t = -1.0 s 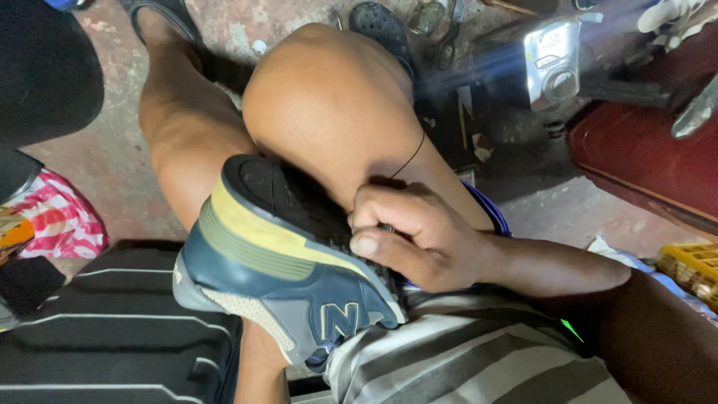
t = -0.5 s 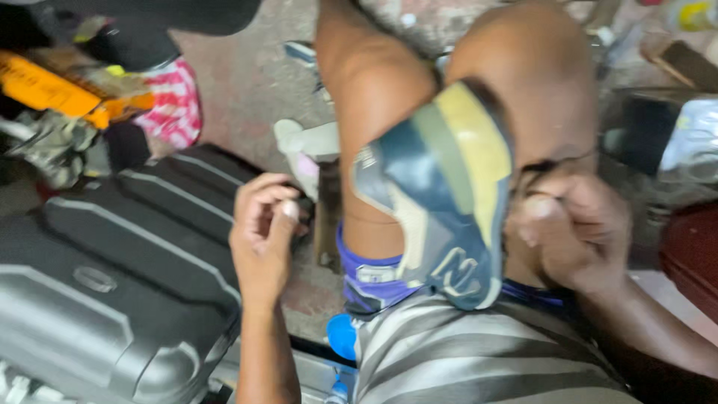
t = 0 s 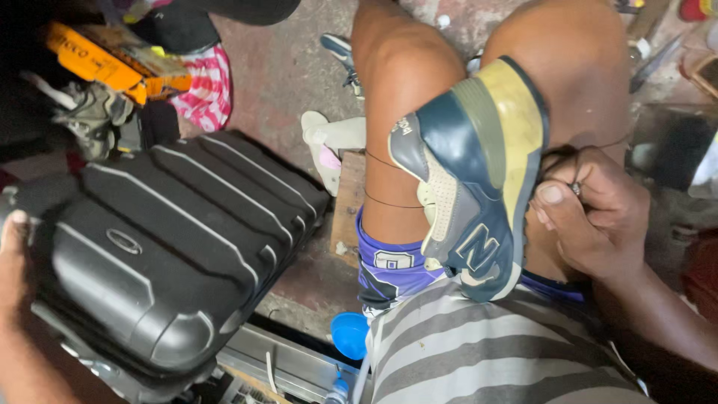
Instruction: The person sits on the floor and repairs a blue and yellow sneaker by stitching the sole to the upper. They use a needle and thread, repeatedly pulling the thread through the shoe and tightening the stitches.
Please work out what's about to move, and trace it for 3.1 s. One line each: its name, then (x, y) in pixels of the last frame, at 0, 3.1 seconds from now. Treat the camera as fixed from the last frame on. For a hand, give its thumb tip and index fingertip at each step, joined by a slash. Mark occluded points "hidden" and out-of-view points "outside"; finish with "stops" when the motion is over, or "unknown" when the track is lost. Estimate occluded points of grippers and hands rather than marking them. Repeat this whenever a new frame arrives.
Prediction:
blue and yellow sneaker: (473, 180) (474, 201)
stitching awl: (574, 189) (611, 204)
black thread: (595, 147) (628, 176)
black hard-shell suitcase: (174, 252) (229, 244)
left hand: (26, 211)/(49, 227) (222, 221)/(195, 191)
right hand: (549, 184)/(552, 200) (585, 204)/(573, 222)

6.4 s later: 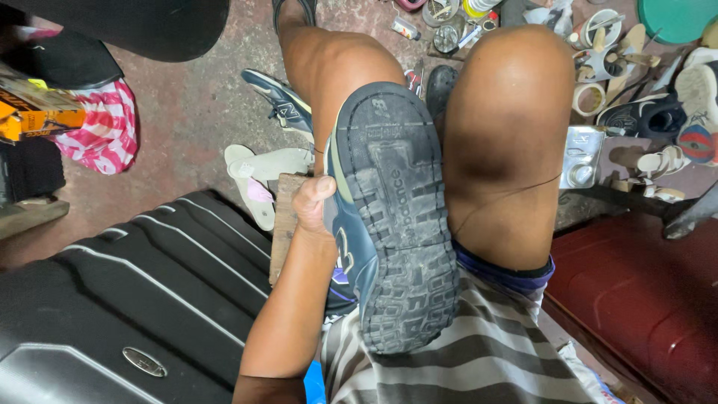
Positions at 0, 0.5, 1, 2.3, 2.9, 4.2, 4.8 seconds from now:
blue and yellow sneaker: (390, 219) (392, 216) (403, 200) (402, 176) (421, 175) (417, 171) (415, 169)
stitching awl: hidden (430, 238) (462, 220) (488, 181) (499, 174) (495, 176) (493, 178)
black thread: (510, 193) (510, 193) (510, 193) (335, 152) (329, 151) (305, 162) (308, 159)
left hand: (327, 184)/(360, 129) (338, 192)/(368, 151) (373, 186)/(387, 146) (410, 222)/(419, 201) (404, 206)/(411, 180) (398, 195)/(404, 179) (403, 193)/(405, 178)

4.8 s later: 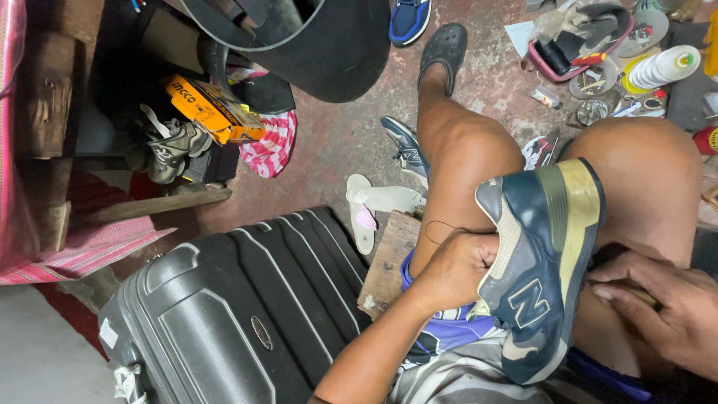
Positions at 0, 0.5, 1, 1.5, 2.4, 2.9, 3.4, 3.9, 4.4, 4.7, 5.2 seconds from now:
blue and yellow sneaker: (541, 264) (526, 260) (521, 252) (527, 248) (551, 238) (553, 238) (578, 234) (577, 232) (560, 235) (567, 232) (566, 228)
stitching awl: (635, 294) (631, 291) (627, 287) (703, 296) (633, 315) (679, 346) (690, 347) (702, 348) (714, 348) (644, 319) (650, 318)
black thread: (435, 227) (515, 246) (623, 273) (626, 280) (685, 276) (693, 310) (689, 270) outside outside (689, 305) (661, 269)
left hand: (522, 283)/(527, 270) (514, 287)/(523, 277) (516, 279)/(516, 270) (504, 274)/(491, 228) (546, 284)/(535, 259) (554, 289)/(581, 266) (616, 330)/(633, 235) (614, 330)/(627, 233) (605, 293)/(604, 229) (614, 323)/(661, 243) (635, 325)/(646, 231)
right hand: (605, 294)/(597, 278) (593, 304)/(606, 284) (592, 295)/(660, 290) (661, 297)/outside (605, 308)/(611, 274) (650, 362)/(654, 358) (705, 270)/(695, 253) outside (665, 351)/(673, 348) (612, 318)/(614, 307) outside

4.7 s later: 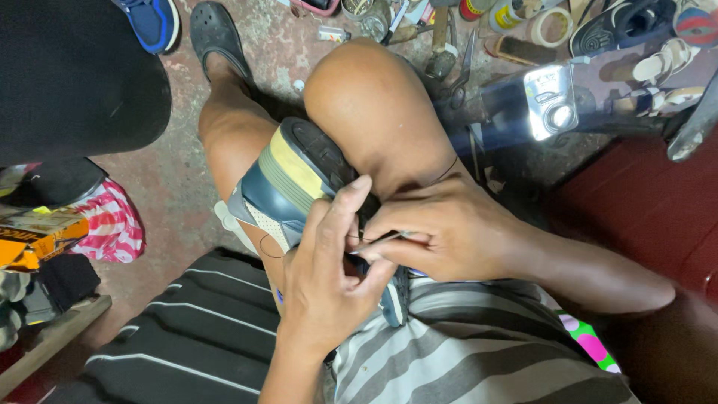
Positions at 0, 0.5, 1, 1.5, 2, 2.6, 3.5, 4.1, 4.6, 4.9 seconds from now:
blue and yellow sneaker: (305, 202) (302, 200) (312, 205) (306, 216) (305, 213) (315, 210) (317, 211) (316, 218) (298, 210) (310, 220)
stitching awl: (402, 236) (413, 228) (422, 221) (398, 222) (394, 218) (417, 218) (401, 202) (455, 155) (472, 158) (482, 160)
black thread: (365, 239) (415, 180) (404, 228) (398, 215) (393, 221) (413, 198) (427, 155) (418, 201) (392, 162) (402, 138)
left hand: (390, 251)/(358, 177) (399, 245)/(344, 173) (301, 260)/(294, 253) (305, 246)/(295, 250) (242, 240)/(230, 259) (324, 253)/(317, 245) (324, 248)/(318, 237) (330, 271)/(317, 234) (342, 254)/(305, 211) (295, 239)/(312, 222)
right hand: (381, 250)/(377, 241) (553, 99)/(552, 88) (417, 226)/(394, 198) (361, 272)/(358, 194) (359, 263)/(352, 190) (394, 274)/(379, 179) (375, 258)/(375, 196) (443, 164)/(439, 182) (329, 245)/(340, 235) (351, 219)/(366, 219)

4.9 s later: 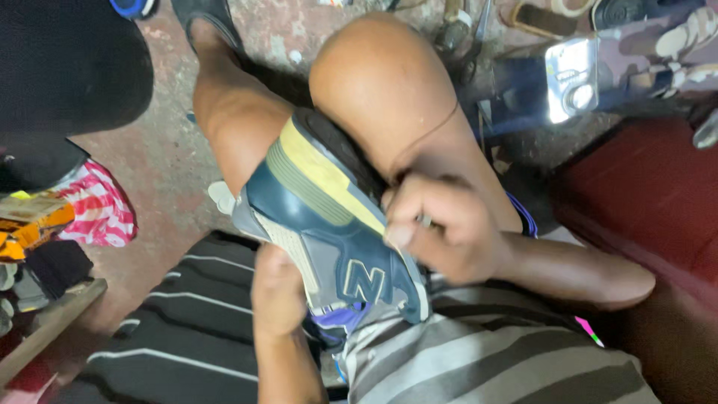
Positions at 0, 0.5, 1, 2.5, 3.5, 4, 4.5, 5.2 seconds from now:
blue and yellow sneaker: (328, 222) (339, 230) (339, 250) (341, 225) (330, 207) (327, 209) (377, 198) (386, 202)
stitching awl: (537, 164) (551, 166) hidden (456, 230) (411, 223) (440, 210) (471, 196) (505, 170)
black thread: (432, 129) (436, 126) (436, 126) (436, 126) (436, 126) (415, 114) (260, 229) (245, 231)
left hand: (312, 243)/(327, 221) (302, 267)/(314, 234) (285, 271)/(285, 200) (284, 255)/(306, 226) (359, 252)/(358, 221) (360, 236)/(359, 204) (233, 253)/(232, 254) (325, 270)/(324, 260)
right hand: (383, 231)/(400, 229) (561, 139)/(519, 139) (439, 308)/(407, 292) (446, 233)/(422, 230) (419, 225)/(417, 220) (411, 217)/(415, 219) (453, 199)/(440, 201) (485, 190)/(475, 185)

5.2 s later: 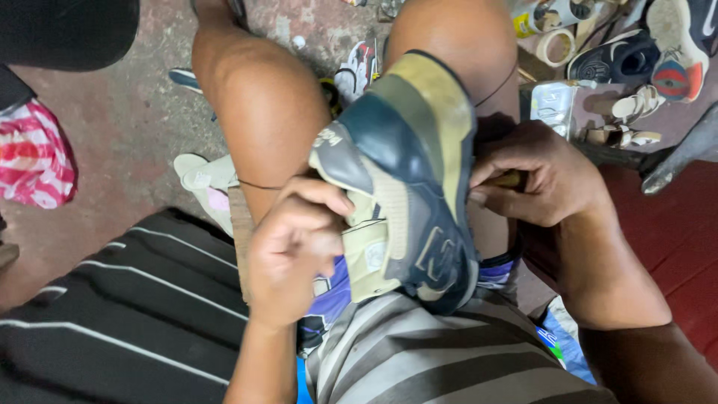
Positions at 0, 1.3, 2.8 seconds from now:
blue and yellow sneaker: (402, 185) (351, 197) (356, 183)
stitching awl: (503, 180) hidden (508, 149)
black thread: (260, 186) (454, 106) (452, 175)
left hand: (337, 239)/(332, 231) (365, 240)/(358, 229) (342, 212)/(344, 217)
right hand: (480, 196)/(474, 189) (439, 209)/(443, 196) (480, 160)/(533, 150)

